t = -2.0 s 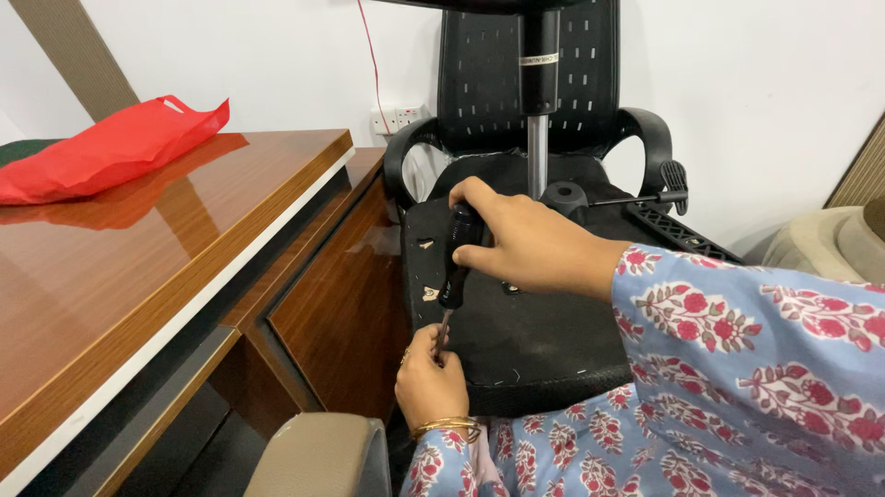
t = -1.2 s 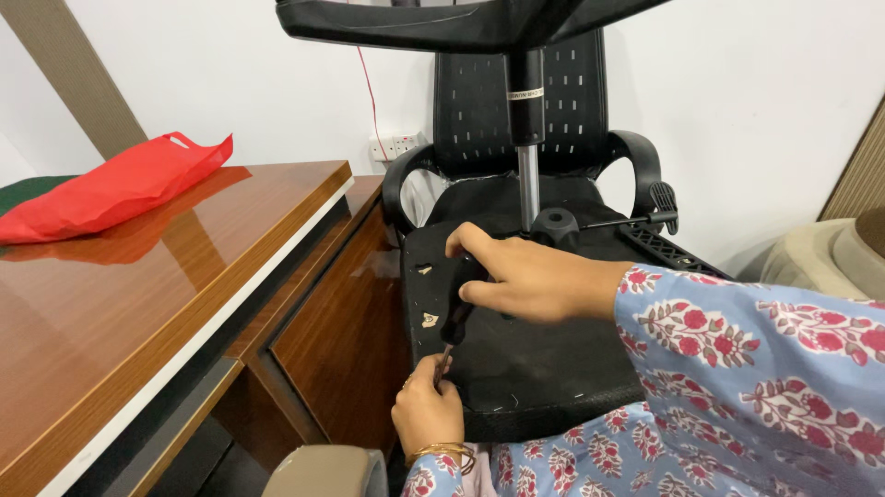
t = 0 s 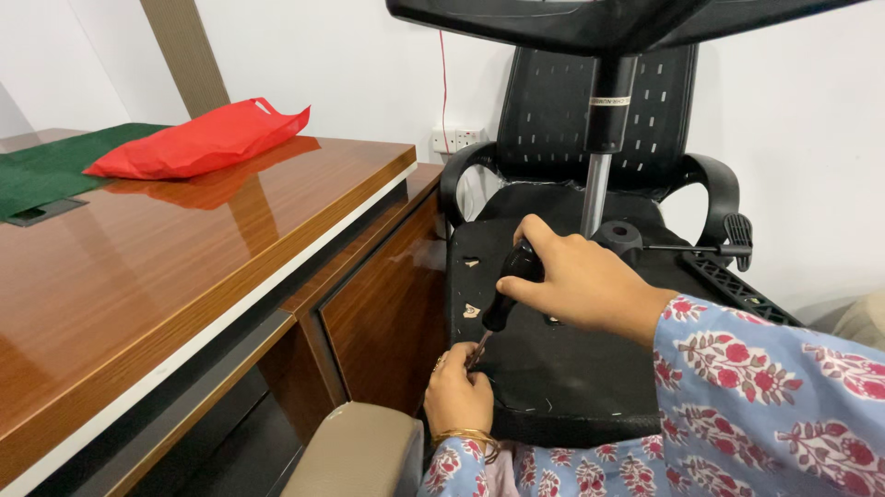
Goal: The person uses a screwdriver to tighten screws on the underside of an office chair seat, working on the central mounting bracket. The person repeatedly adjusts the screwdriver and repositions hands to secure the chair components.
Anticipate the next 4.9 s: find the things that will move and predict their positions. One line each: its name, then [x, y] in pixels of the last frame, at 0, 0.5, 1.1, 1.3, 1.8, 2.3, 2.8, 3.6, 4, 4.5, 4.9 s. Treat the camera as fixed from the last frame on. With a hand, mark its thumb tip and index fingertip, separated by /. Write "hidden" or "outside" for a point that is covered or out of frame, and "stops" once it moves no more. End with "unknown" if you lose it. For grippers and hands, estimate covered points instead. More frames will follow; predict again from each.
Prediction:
black-handled screwdriver: [503, 302] [502, 302] [507, 302] [505, 299] [509, 294] [502, 293] [502, 290] [487, 292] stops
left hand: [472, 370]/[473, 347] [474, 372]/[479, 351] [471, 370]/[479, 349] [470, 368]/[478, 348] [476, 368]/[482, 339] [475, 374]/[481, 344] [475, 372]/[481, 345] [477, 371]/[482, 344] [482, 354]/[479, 339] [488, 336]/[478, 333] [477, 340]/[480, 324]
right hand: [499, 285]/[528, 255] [499, 283]/[526, 251] [517, 284]/[522, 252] [511, 283]/[522, 254] [510, 267]/[533, 231] [503, 262]/[524, 234] [497, 259]/[519, 229] [473, 268]/[497, 237] [475, 258]/[488, 207] [480, 265]/[508, 236] [484, 259]/[502, 237]

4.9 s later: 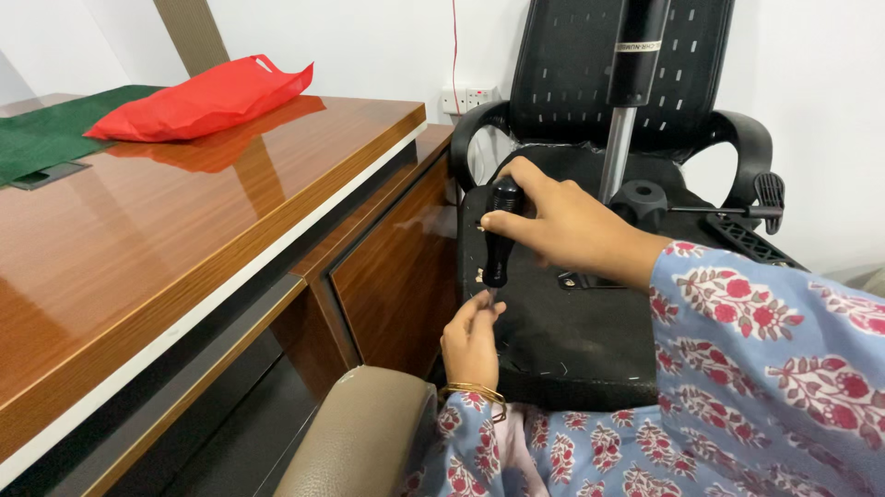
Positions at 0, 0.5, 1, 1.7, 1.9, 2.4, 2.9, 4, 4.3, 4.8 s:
black-handled screwdriver: [496, 254] [500, 258] [500, 257] [516, 256] [537, 256] [624, 267] [621, 288] [618, 302] stops
left hand: [484, 308]/[487, 291] [461, 308]/[477, 286] [462, 302]/[478, 284] [461, 299]/[473, 285] [459, 295]/[469, 285] [520, 279]/[491, 256] [532, 274]/[494, 269] [531, 271]/[498, 274] [544, 281]/[499, 282] [542, 284]/[487, 267]
right hand: [491, 223]/[510, 200] [494, 231]/[514, 206] [499, 225]/[497, 203] [511, 220]/[530, 206] [543, 211]/[574, 216] [687, 226]/[667, 246] [683, 253]/[663, 272] [691, 279]/[658, 301] stops

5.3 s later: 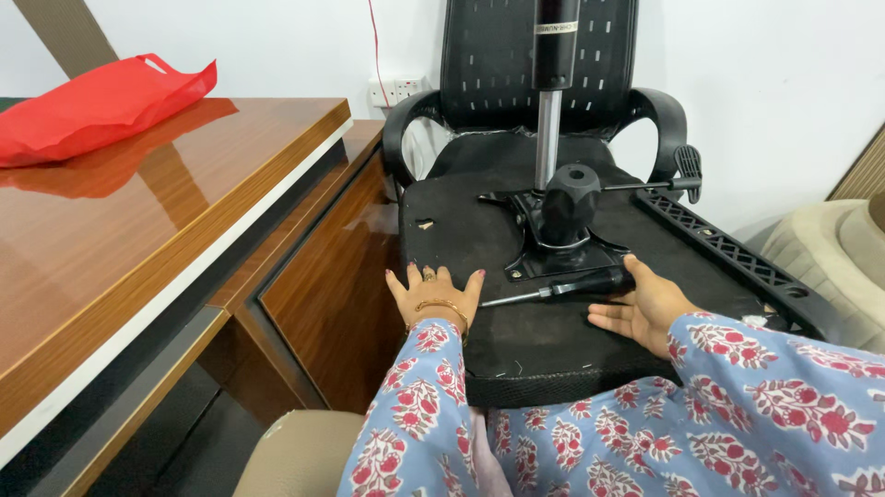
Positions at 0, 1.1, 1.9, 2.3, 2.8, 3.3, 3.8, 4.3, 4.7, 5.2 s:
black-handled screwdriver: [564, 289] [577, 280] [654, 230] [658, 240] [687, 241] [706, 224] [701, 195] [694, 188] [673, 185] [683, 190]
left hand: [478, 270]/[439, 270] [478, 269]/[429, 268] [597, 313]/[570, 280] [580, 303]/[550, 268] [592, 292]/[564, 264] [595, 294]/[553, 262] [593, 294]/[554, 266] [593, 293]/[554, 264] [591, 293]/[554, 264] [671, 220]/[649, 210]
right hand: [629, 256]/[600, 282] [642, 243]/[615, 270] [649, 217]/[699, 204] [659, 221]/[707, 212] [697, 214]/[716, 224] [727, 193]/[744, 196] [703, 171]/[733, 172] [688, 171]/[719, 172] [661, 175]/[691, 167] [673, 187]/[699, 168]

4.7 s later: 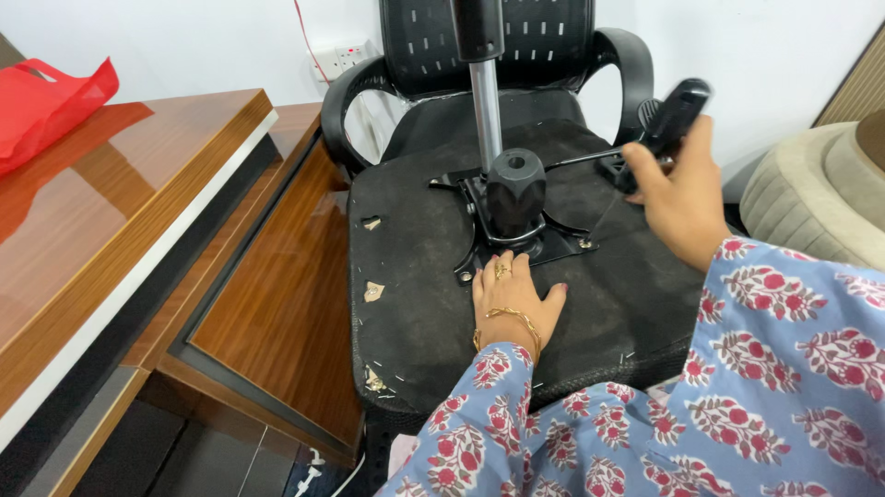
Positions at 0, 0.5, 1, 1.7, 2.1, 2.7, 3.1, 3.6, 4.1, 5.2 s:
left hand: [561, 286]/[521, 254] [645, 198]/[620, 186] [639, 181]/[621, 169] [617, 270]/[579, 214] stops
right hand: [628, 148]/[665, 133] [644, 161]/[674, 132] [667, 118]/[694, 58] [641, 137]/[678, 117] [656, 142]/[659, 117] [642, 122]/[673, 106] [639, 113]/[650, 77] [651, 116]/[691, 113] [656, 136]/[651, 99] [646, 122]/[687, 116]

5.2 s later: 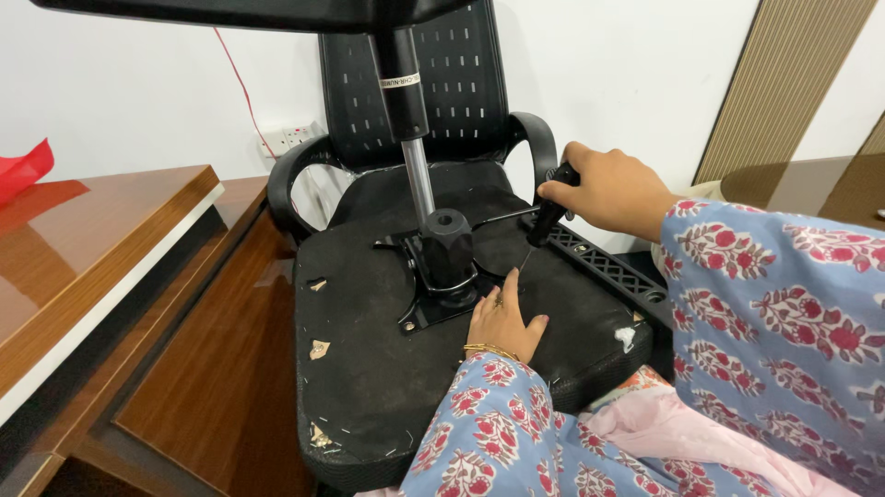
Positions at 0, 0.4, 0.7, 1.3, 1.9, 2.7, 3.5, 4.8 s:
black-handled screwdriver: [545, 221] [552, 223] [537, 225] [545, 221] [541, 226] [560, 226] [597, 264] [563, 280]
left hand: [545, 319]/[511, 270] [545, 319]/[510, 271] [545, 320]/[509, 272] [545, 320]/[511, 270] [545, 320]/[512, 273] [544, 320]/[511, 274] [546, 314]/[519, 271] [567, 318]/[521, 276]
right hand: [545, 190]/[576, 184] [566, 198]/[581, 163] [545, 199]/[549, 184] [544, 189]/[579, 192] [545, 208]/[554, 189] [566, 214]/[587, 192] [634, 254]/[646, 270] [575, 302]/[602, 297]

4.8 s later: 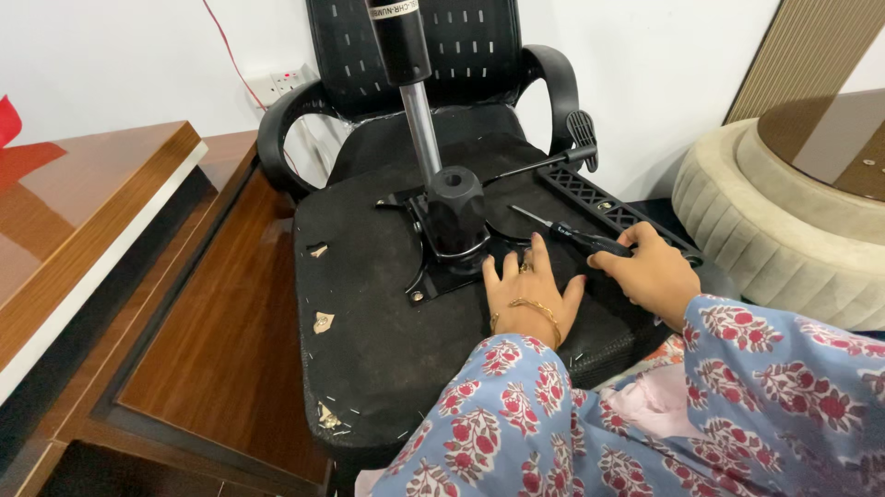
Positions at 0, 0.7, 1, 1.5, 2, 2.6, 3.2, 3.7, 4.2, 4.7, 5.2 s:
left hand: [582, 279]/[531, 233] [588, 273]/[549, 230] [581, 279]/[556, 248] [587, 286]/[539, 249] [590, 268]/[529, 232] [597, 282]/[551, 241] [590, 260]/[540, 234] [586, 273]/[552, 251] [582, 276]/[556, 256] [585, 265]/[541, 237] [573, 265]/[535, 236]
right hand: [591, 261]/[621, 254] [597, 259]/[624, 255] [596, 259]/[626, 251] [597, 258]/[623, 254] [598, 258]/[625, 253] [600, 258]/[627, 252] [599, 258]/[627, 251] [599, 258]/[627, 254] [599, 259]/[627, 253] [599, 259]/[626, 251] [604, 248]/[616, 245]

